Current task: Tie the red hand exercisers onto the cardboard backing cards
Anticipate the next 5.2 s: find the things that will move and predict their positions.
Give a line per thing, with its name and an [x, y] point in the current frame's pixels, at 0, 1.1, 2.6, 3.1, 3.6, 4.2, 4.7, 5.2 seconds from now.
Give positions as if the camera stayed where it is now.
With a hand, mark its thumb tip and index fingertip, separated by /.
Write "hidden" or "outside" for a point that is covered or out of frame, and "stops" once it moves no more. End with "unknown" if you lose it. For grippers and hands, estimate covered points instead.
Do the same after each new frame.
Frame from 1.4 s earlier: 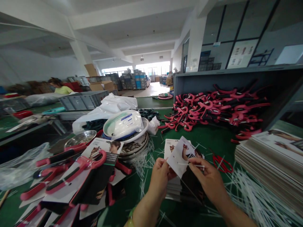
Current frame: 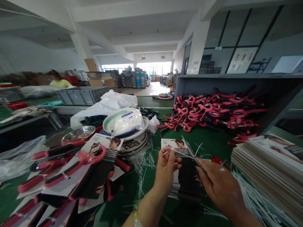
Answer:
printed cardboard backing card: [194, 161] [201, 163] [186, 166] stops
red and black hand exerciser: hidden hidden hidden hidden [215, 113] [185, 164] [177, 157] [180, 156]
white zip tie: [182, 154] [196, 166] hidden hidden hidden hidden hidden hidden
left hand: [175, 151]/[172, 150] [199, 161]/[195, 163] [168, 166]/[164, 153] [169, 168]/[167, 154] [174, 172]/[171, 168] [183, 201]/[177, 184] [177, 183]/[172, 183] [181, 156]/[177, 151]
right hand: [198, 169]/[195, 160] [211, 169]/[209, 160] [177, 183]/[173, 175] unknown

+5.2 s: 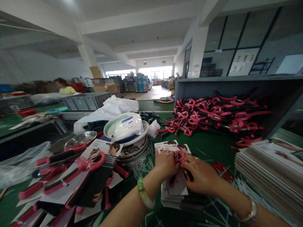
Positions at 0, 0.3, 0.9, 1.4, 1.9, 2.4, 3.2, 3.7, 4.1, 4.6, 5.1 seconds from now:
left hand: [181, 162]/[176, 157] [179, 156]/[178, 152] [179, 157]/[184, 158] [178, 158]/[184, 159] [183, 163]/[185, 160] [184, 161]/[186, 163] [177, 167]/[177, 162] [180, 163]/[177, 160] [178, 161]/[180, 159] stops
right hand: [188, 178]/[182, 170] [183, 167]/[183, 170] [181, 161]/[183, 166] [180, 162]/[182, 166] [180, 161]/[184, 165] [181, 161]/[183, 162] [181, 164]/[178, 167] [184, 166]/[182, 169] [185, 164]/[185, 169] [183, 165]/[184, 171] [183, 173]/[181, 177]

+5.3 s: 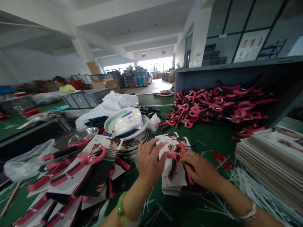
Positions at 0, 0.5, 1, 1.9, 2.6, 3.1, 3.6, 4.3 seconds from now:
printed cardboard backing card: [182, 164] [183, 160] [180, 156] [178, 156] stops
red and black hand exerciser: [178, 156] [176, 154] [177, 151] stops
left hand: [165, 152]/[164, 145] [169, 161]/[167, 158] [168, 158]/[172, 157] [169, 159]/[173, 158] stops
right hand: [186, 164]/[181, 164] [179, 164]/[176, 165] [175, 157]/[175, 158] [174, 158]/[173, 162] stops

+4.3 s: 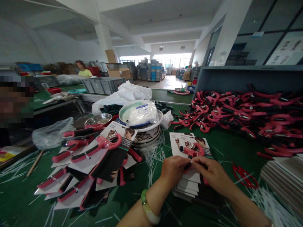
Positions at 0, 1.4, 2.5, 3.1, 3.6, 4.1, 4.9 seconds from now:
printed cardboard backing card: [196, 162] [198, 161] [203, 165] [196, 163] [198, 166] [199, 166] [199, 163]
red-handled scissors: [244, 177] [244, 177] [244, 177] [239, 171] [253, 178] [238, 173] [215, 164]
left hand: [187, 161]/[191, 162] [186, 163]/[184, 158] [189, 164]/[187, 161] [183, 162]/[183, 159] [199, 164]/[195, 165] [198, 165]/[194, 165] [197, 160]/[193, 165]
right hand: [192, 162]/[190, 167] [198, 162]/[197, 168] [202, 168]/[201, 174] [244, 177]/[244, 177] [247, 177]/[245, 173] unknown

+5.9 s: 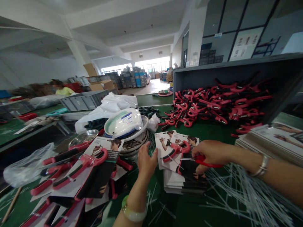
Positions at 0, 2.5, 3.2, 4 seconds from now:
printed cardboard backing card: [181, 158] [80, 158] stops
red and black hand exerciser: [178, 151] [75, 153] stops
red-handled scissors: [202, 161] [227, 152] stops
printed cardboard backing card: [163, 148] [174, 147] [187, 160] [176, 150]
white zip tie: hidden [216, 163] [211, 157] [203, 183]
left hand: [157, 150]/[153, 144] [168, 153]/[162, 150] [182, 166]/[173, 156] [176, 165]/[169, 156]
right hand: [197, 171]/[195, 161] [218, 163]/[219, 167] [208, 147]/[210, 152] [190, 172]/[191, 173]

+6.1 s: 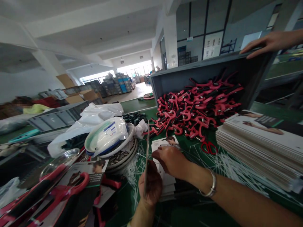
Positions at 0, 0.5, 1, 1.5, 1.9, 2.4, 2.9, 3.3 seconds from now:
printed cardboard backing card: [147, 158] [171, 164] [173, 165] [165, 159] [169, 162] [169, 164] [170, 165] [160, 163]
white zip tie: hidden hidden hidden hidden [200, 162] [212, 158] [185, 160] [170, 183]
left hand: [151, 167]/[149, 162] [161, 172]/[162, 160] [168, 173]/[166, 163] [161, 165]/[154, 154] [161, 170]/[154, 159] [159, 172]/[154, 162] [160, 174]/[154, 162] [173, 178]/[171, 187]
right hand: [157, 157]/[155, 161] [172, 156]/[166, 143] [175, 162]/[171, 160] [195, 146]/[193, 147] [207, 165]/[206, 168] [205, 142]/[207, 144] [179, 138]/[183, 140] [161, 152]/[163, 157]

